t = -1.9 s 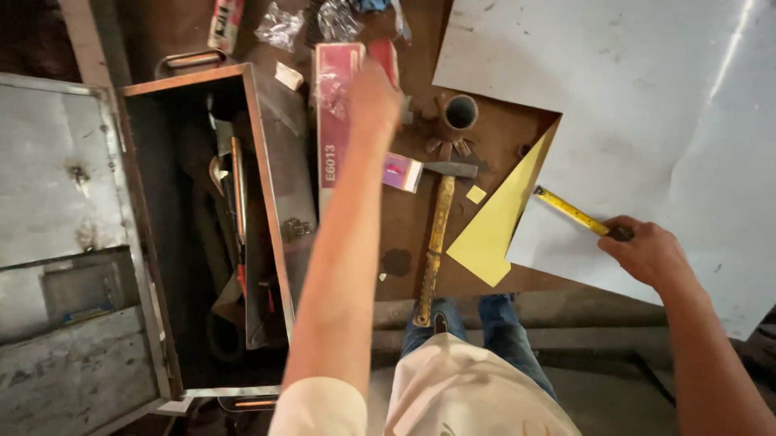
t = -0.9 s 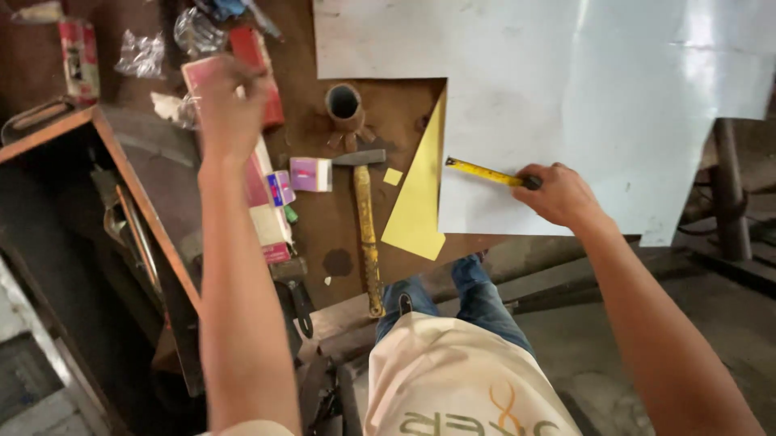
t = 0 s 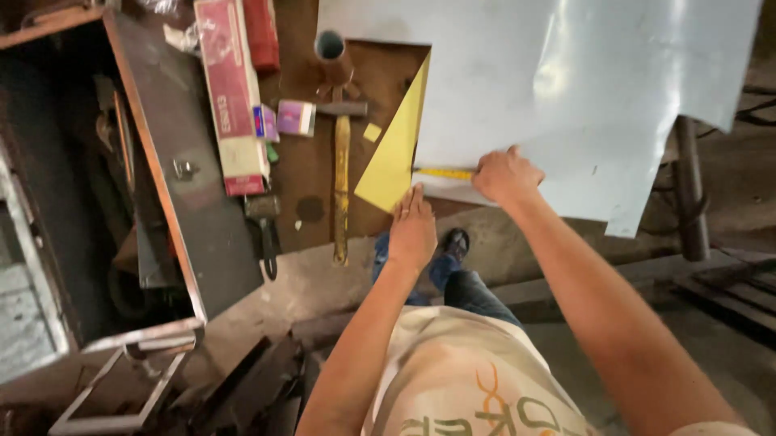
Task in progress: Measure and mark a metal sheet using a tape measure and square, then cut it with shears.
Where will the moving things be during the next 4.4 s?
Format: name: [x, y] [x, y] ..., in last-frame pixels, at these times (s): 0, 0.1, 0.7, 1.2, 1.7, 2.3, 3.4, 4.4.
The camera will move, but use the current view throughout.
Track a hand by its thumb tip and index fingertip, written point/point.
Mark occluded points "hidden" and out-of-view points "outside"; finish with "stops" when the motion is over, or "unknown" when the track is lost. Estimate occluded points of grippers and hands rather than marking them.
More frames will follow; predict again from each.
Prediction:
black tape measure with yellow blade: [478, 177] [477, 171] [477, 178] [481, 173] [576, 237] [547, 236] [465, 257] [488, 243]
small flat metal marking piece: hidden hidden hidden hidden [430, 206] hidden hidden [575, 238]
left hand: [430, 214]/[422, 200] [432, 216]/[420, 198] [434, 211]/[428, 193] [433, 218]/[426, 194] [442, 205]/[428, 200] [535, 235]/[535, 218] [482, 219]/[470, 223] [521, 212]/[501, 221]
right hand: [482, 174]/[484, 167] [481, 170]/[487, 165] [477, 180]/[491, 173] [476, 174]/[487, 168] [574, 234]/[564, 237] [553, 231]/[536, 231] [612, 255]/[628, 205] [572, 247]/[568, 231]

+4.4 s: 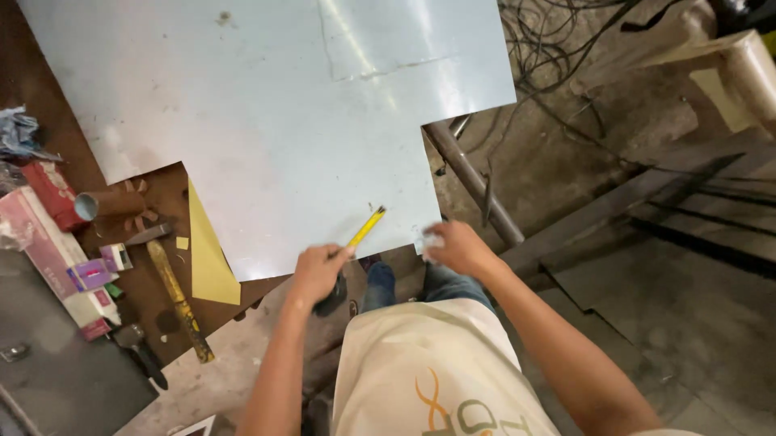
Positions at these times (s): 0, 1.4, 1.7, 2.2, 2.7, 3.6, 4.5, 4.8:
black tape measure with yellow blade: [331, 288] [339, 199] [362, 205] [382, 238] [348, 251] [348, 246] stops
small flat metal marking piece: [430, 241] [483, 258] [488, 265] [481, 265] [434, 230] [398, 216] stops
left hand: [350, 247]/[346, 257] [370, 165]/[361, 175] [400, 177]/[389, 184] [416, 209]/[399, 220] [377, 218]/[348, 227] [373, 212]/[355, 218] [372, 210]/[349, 218] [373, 209]/[350, 214]
right hand: [427, 253]/[427, 234] [478, 258]/[475, 257] [481, 261]/[478, 253] [476, 261]/[473, 253] [419, 231]/[422, 230] [385, 217]/[393, 217] [388, 217]/[399, 220] [382, 220]/[393, 226]

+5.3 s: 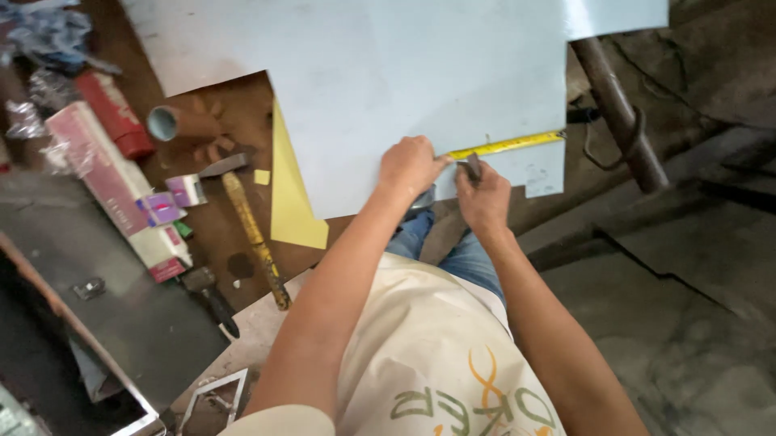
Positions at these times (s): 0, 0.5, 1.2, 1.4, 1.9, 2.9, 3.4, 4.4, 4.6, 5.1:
small flat metal marking piece: [472, 167] [478, 165] [475, 168] [470, 169] [464, 167] [463, 167] [461, 166] [460, 168] stops

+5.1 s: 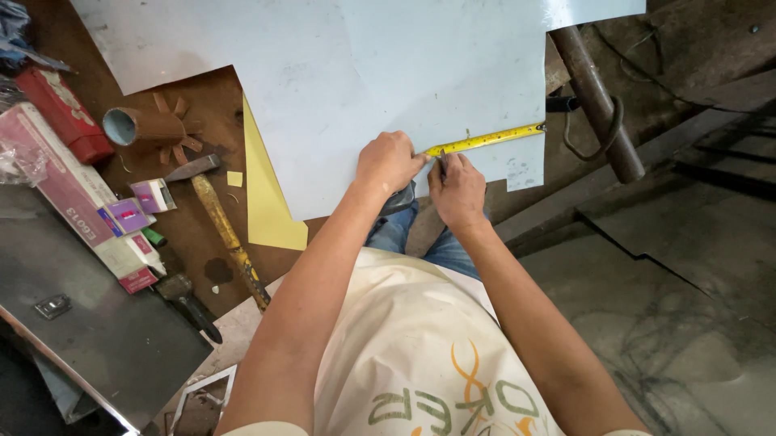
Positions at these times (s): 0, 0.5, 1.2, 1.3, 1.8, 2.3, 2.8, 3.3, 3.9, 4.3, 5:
black tape measure with yellow blade: [401, 194] [401, 194] [400, 193] [400, 193] [400, 194] [403, 189] [400, 195] [399, 196] [389, 196] [372, 139] [382, 140]
small flat metal marking piece: [443, 163] [442, 162] [448, 165] [447, 165] [448, 164] [444, 166] [452, 167] [447, 163] [459, 187] [459, 191] [447, 100]
left hand: [427, 159]/[403, 163] [427, 159]/[403, 163] [428, 160]/[404, 165] [428, 160]/[403, 167] [427, 160]/[402, 167] [428, 159]/[404, 163] [429, 160]/[404, 165] [428, 160]/[404, 166] [430, 163]/[407, 167] [420, 103]/[397, 113] [416, 98]/[387, 104]
right hand: [438, 164]/[441, 163] [437, 163]/[443, 165] [438, 164]/[446, 166] [438, 165]/[445, 167] [438, 164]/[445, 166] [436, 169]/[444, 173] [442, 166]/[449, 167] [441, 166]/[446, 163] [450, 189]/[459, 189] [448, 195]/[457, 200] [436, 103]/[443, 111]

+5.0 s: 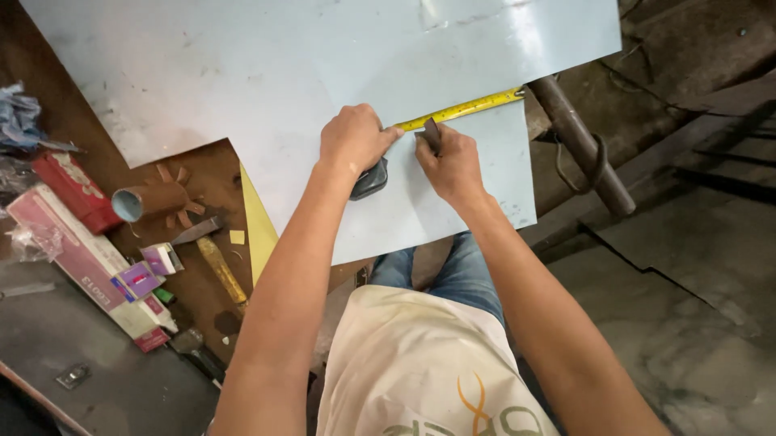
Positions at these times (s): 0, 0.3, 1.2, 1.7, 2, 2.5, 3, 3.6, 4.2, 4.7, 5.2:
black tape measure with yellow blade: [370, 177] [370, 176] [370, 177] [373, 177] [374, 169] [361, 192] [244, 330] [240, 322] [235, 315] stops
small flat metal marking piece: [432, 134] [424, 134] [422, 134] [421, 133] [422, 135] [405, 136] [403, 115] [376, 103] [370, 98] [401, 144] hidden
gray metal try square: hidden hidden hidden hidden hidden hidden hidden hidden hidden outside [281, 333]
left hand: [400, 134]/[372, 141] [400, 135]/[371, 139] [397, 133]/[370, 136] [397, 135]/[371, 139] [394, 135]/[371, 134] [375, 120]/[374, 138] [221, 277]/[201, 281] [185, 283]/[180, 283] [99, 358]/[111, 370] outside [226, 278]/[236, 289]
right hand: [420, 139]/[429, 145] [414, 141]/[423, 142] [413, 139]/[422, 143] [413, 139]/[420, 137] [418, 144]/[424, 139] [394, 149]/[393, 136] [391, 126]/[400, 118] [363, 112]/[373, 112] [354, 107]/[360, 103] [380, 146]/[388, 107] [310, 395]/[297, 340]

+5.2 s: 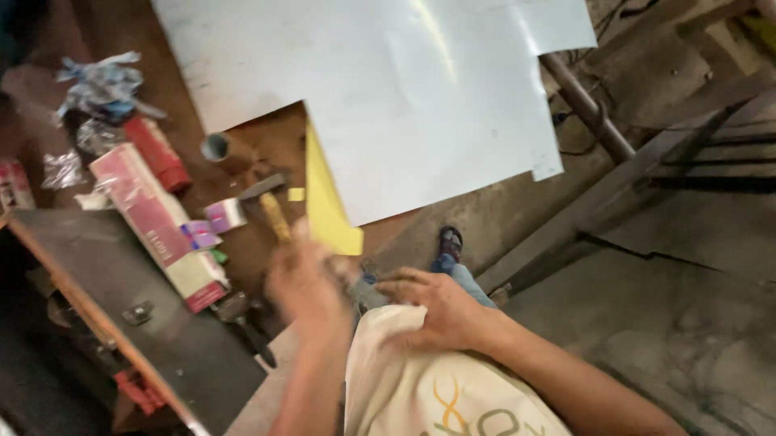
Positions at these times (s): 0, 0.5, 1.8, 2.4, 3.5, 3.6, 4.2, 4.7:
gray metal try square: [358, 288] [461, 176] [465, 166] [463, 157] [461, 156] [462, 158] stops
left hand: [302, 233]/[310, 247] [434, 148]/[421, 159] [460, 118]/[452, 82] [462, 121]/[454, 86] [457, 121]/[453, 85] [456, 123]/[451, 87] [454, 126]/[454, 89] [450, 128]/[448, 91]
right hand: [390, 351]/[374, 295] [477, 224]/[471, 219] [466, 216]/[458, 211] [465, 211]/[457, 213] [461, 211]/[452, 213] stops

